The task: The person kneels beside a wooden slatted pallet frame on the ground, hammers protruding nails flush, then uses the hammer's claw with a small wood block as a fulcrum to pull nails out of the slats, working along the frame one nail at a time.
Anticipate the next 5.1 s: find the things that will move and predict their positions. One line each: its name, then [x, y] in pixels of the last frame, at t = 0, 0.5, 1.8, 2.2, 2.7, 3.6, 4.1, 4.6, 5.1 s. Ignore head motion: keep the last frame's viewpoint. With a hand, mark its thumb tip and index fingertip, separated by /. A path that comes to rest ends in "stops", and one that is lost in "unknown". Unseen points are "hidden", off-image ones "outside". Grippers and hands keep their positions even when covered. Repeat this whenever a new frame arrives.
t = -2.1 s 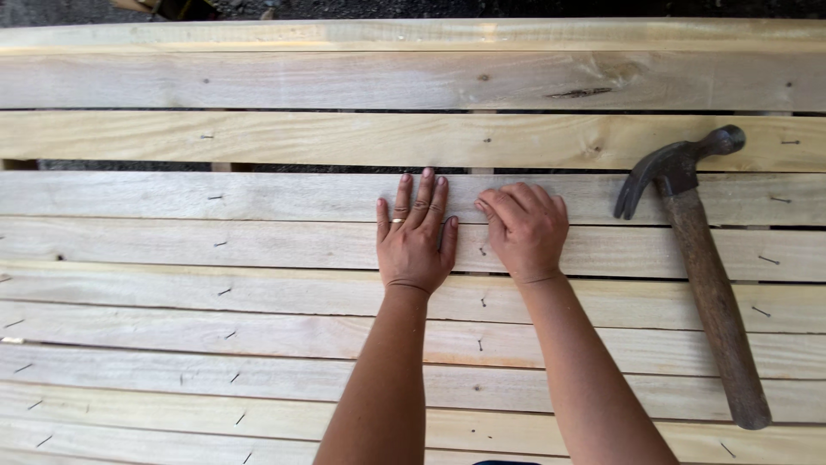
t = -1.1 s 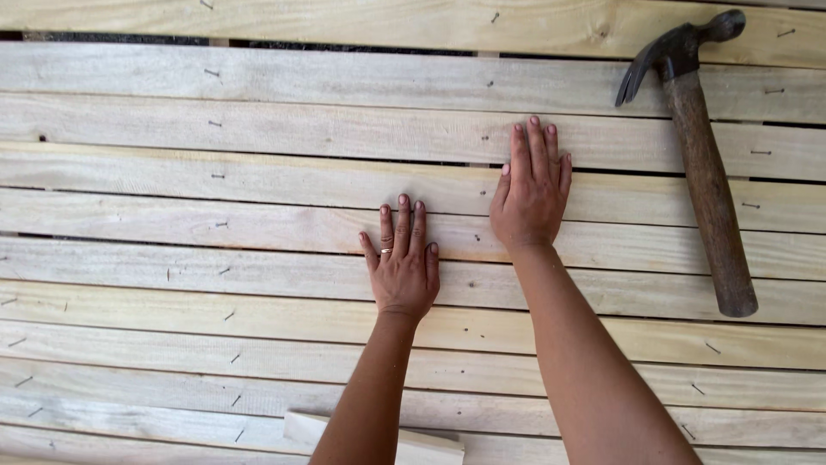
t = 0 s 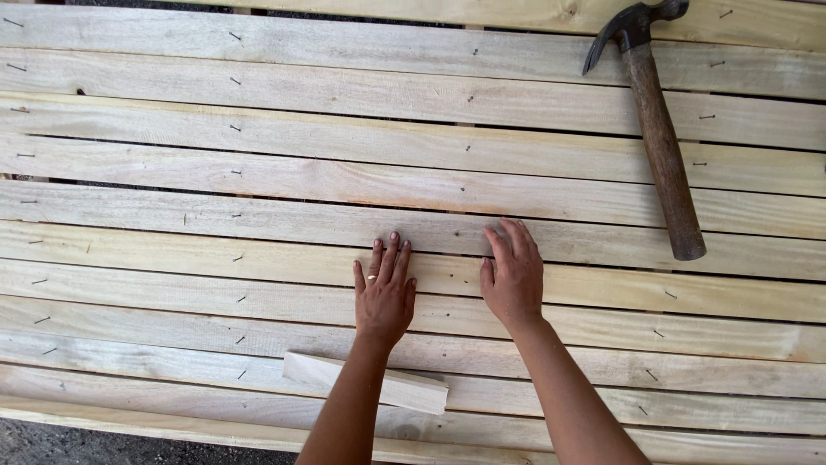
claw hammer with wooden handle: [653, 114] [653, 114] [653, 114] [653, 114] [653, 114] [577, 209] [526, 286] [534, 291] [511, 290]
tapered wood block: [385, 386] [385, 386] [385, 386] [385, 386] [385, 386] [385, 386] [385, 386] [385, 386] [364, 323]
left hand: [416, 271]/[408, 231] [439, 216]/[429, 175] [443, 212]/[432, 177] [440, 217]/[430, 180] [438, 220]/[430, 181] [458, 192]/[421, 143] [461, 194]/[421, 147] [411, 361]/[407, 333] [394, 316]/[363, 285]
right hand: [486, 247]/[488, 216] [482, 221]/[509, 170] [462, 224]/[500, 162] [463, 226]/[499, 168] [466, 228]/[501, 170] [551, 224]/[564, 234] [510, 307]/[507, 310] [509, 325]/[515, 312] [493, 327]/[498, 312]

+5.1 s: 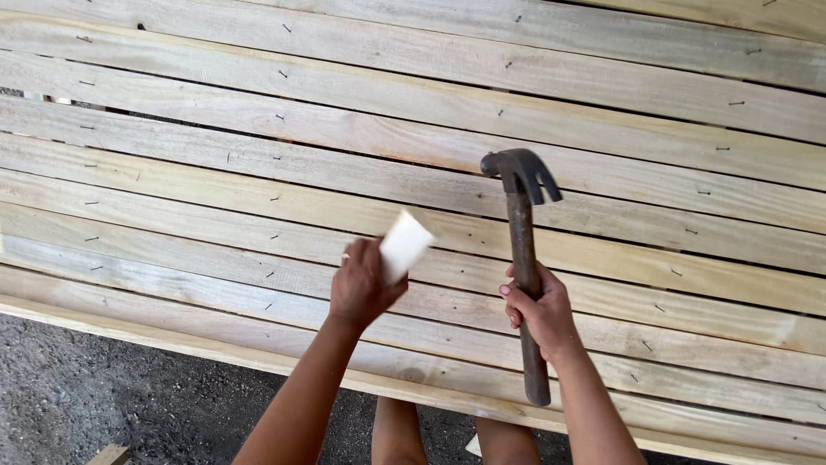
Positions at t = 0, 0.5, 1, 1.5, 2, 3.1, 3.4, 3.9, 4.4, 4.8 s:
claw hammer with wooden handle: [524, 256] [605, 256] [567, 292] [585, 291] [571, 260] [521, 205] [516, 215] [525, 201] [584, 225] [540, 256]
tapered wood block: [395, 256] [496, 163] [547, 192] [502, 187] [468, 106] [454, 61] [446, 63] [444, 63] [423, 68] [427, 78]
left hand: [410, 274]/[383, 241] [520, 155]/[472, 144] [505, 202]/[470, 186] [456, 208]/[421, 194] [448, 131]/[414, 124] [457, 96]/[414, 96] [456, 96]/[418, 93] [459, 95]/[418, 92] [452, 101]/[415, 99] [455, 106]/[425, 100]
right hand: [503, 291]/[508, 278] [565, 291]/[574, 280] [567, 302]/[533, 311] [566, 305]/[550, 311] [547, 278]/[540, 282] [509, 214]/[500, 236] [510, 221]/[497, 244] [517, 202]/[496, 226] [544, 264]/[550, 250] [521, 277]/[518, 280]

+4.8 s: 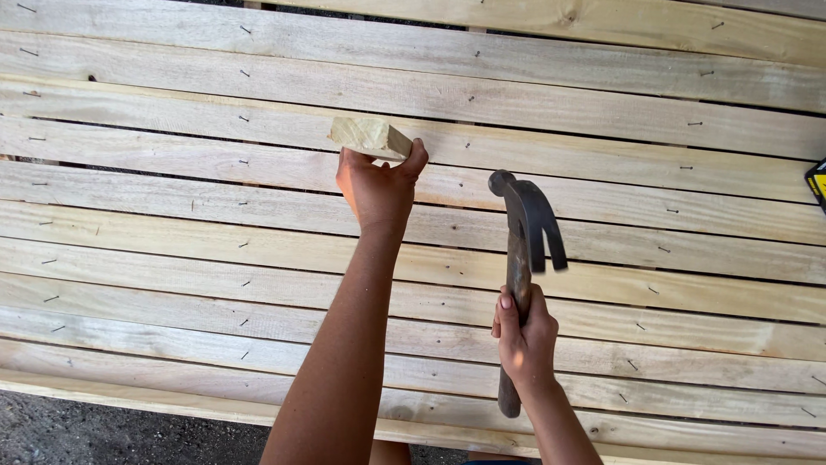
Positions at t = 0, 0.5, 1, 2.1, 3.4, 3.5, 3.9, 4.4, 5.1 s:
claw hammer with wooden handle: [519, 282] [532, 272] [495, 263] [565, 201] [572, 215] [572, 213] [566, 199] [562, 192] [570, 99]
tapered wood block: [378, 141] [387, 136] [388, 137] [398, 156] [426, 146] [424, 147] [370, 135] [425, 161] [440, 143]
left hand: [423, 139]/[392, 135] [430, 136]/[395, 125] [428, 133]/[396, 122] [435, 148]/[404, 137] [453, 156]/[431, 140] [452, 155]/[429, 141] [414, 120]/[384, 118] [461, 132]/[429, 131] [459, 127]/[435, 129]
right hand: [502, 303]/[500, 305] [501, 283]/[499, 271] [486, 265]/[495, 263] [540, 197]/[574, 182] [553, 214]/[584, 194] [553, 211]/[583, 191] [546, 202]/[576, 178] [542, 192]/[574, 166] [547, 111]/[565, 53]

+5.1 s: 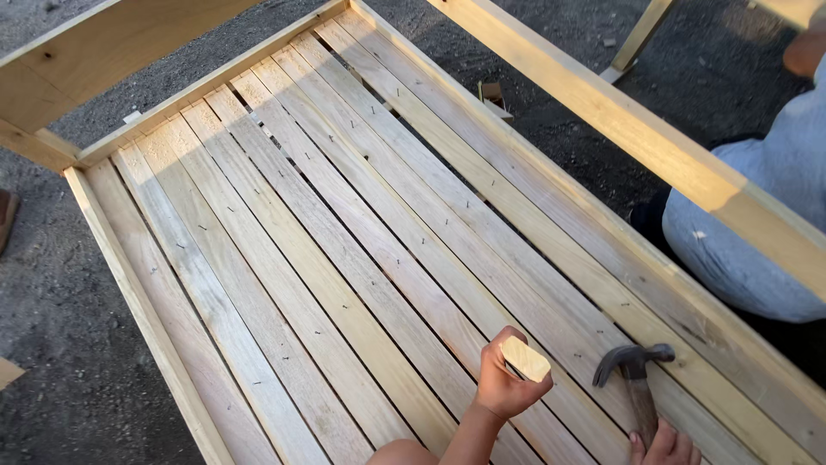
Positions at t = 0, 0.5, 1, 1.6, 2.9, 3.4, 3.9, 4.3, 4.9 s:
claw hammer with wooden handle: [644, 417] [637, 451] [635, 441] [626, 403] [650, 398] [657, 394] [651, 409] outside outside
tapered wood block: [524, 360] [501, 310] [513, 218] [419, 225] [515, 248] [536, 254] [594, 266] [600, 268] [709, 207]
left hand: [547, 362]/[528, 348] [529, 335]/[514, 316] [532, 256]/[524, 219] [470, 249]/[437, 211] [546, 270]/[510, 238] [563, 274]/[539, 248] [622, 284]/[600, 252] [623, 302]/[615, 260] [759, 260]/[722, 184]
right hand: [619, 409]/[658, 380] [614, 446]/[647, 435] [624, 450]/[648, 429] [612, 410]/[642, 399] [632, 399]/[666, 391] [634, 397]/[669, 391] [646, 413]/[668, 396] [710, 430]/[718, 416] outside

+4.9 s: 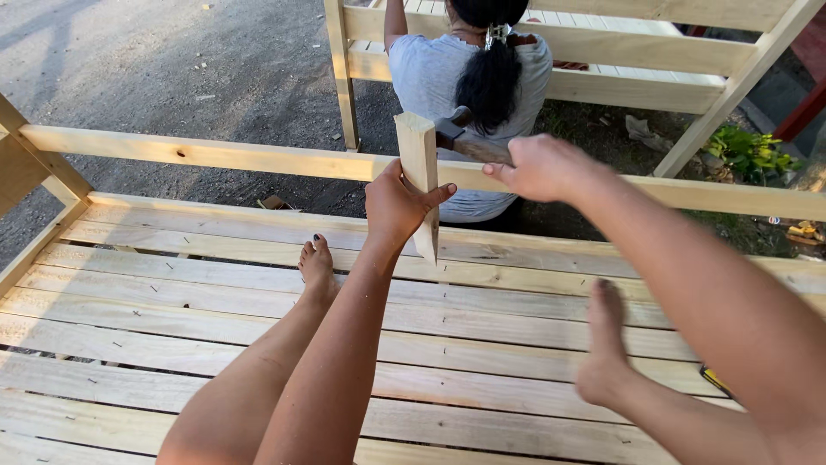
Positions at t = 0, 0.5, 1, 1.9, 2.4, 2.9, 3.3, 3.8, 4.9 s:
claw hammer with wooden handle: [516, 160] [549, 236] [551, 252] [526, 311] [541, 325] [508, 364] [495, 358] [495, 364] [520, 352]
tapered wood block: [421, 181] [439, 179] [426, 208] [413, 328] [407, 348] [385, 374] [379, 386] [381, 383] [398, 370]
left hand: [458, 190]/[418, 167] [475, 188]/[435, 165] [461, 213]/[423, 199] [446, 338]/[426, 333] [442, 352]/[422, 348] [438, 370]/[416, 362] [422, 373]/[411, 375] [431, 377]/[410, 371] [432, 369]/[409, 367]
right hand: [478, 170]/[518, 165] [535, 194]/[530, 222] [524, 245]/[533, 243] [489, 303]/[506, 315] [509, 336]/[528, 344] [504, 374]/[506, 368] [499, 376]/[504, 366] [493, 383]/[504, 373] [499, 369]/[500, 365]

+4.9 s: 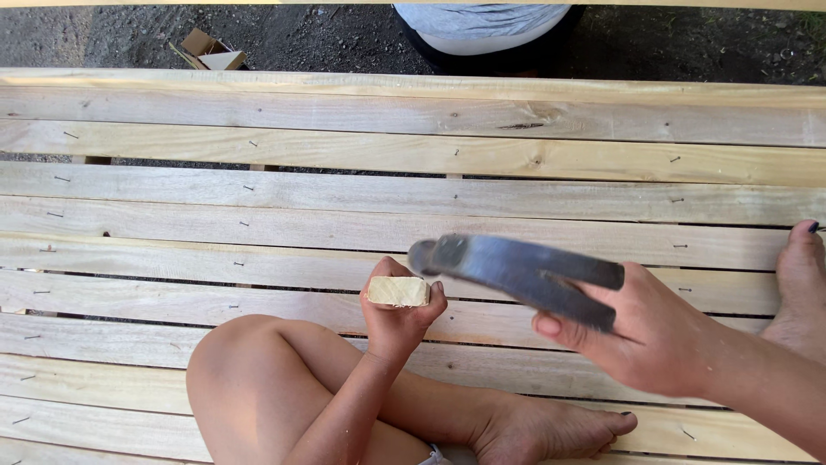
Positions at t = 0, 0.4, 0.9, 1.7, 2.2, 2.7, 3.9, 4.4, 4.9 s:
claw hammer with wooden handle: [568, 297] [551, 299] [541, 315] [573, 298] [558, 315] [555, 307] [575, 328] [534, 321] [549, 317]
tapered wood block: [399, 292] [393, 301] [386, 308] [399, 309] [383, 316] [368, 280] [374, 248] [373, 233] [379, 236]
left hand: [442, 287]/[412, 288] [436, 290]/[407, 289] [430, 294]/[404, 292] [437, 296]/[411, 292] [428, 295]/[404, 293] [422, 264]/[395, 259] [419, 247]/[392, 244] [419, 234]/[405, 240] [423, 236]/[401, 232]
right hand: [535, 326]/[534, 306] [535, 308]/[552, 308] [523, 330]/[532, 328] [549, 322]/[545, 317] [542, 318]/[556, 317] [538, 316]/[554, 321] [558, 329]/[543, 314] [510, 315]/[521, 309] [518, 317]/[533, 309]

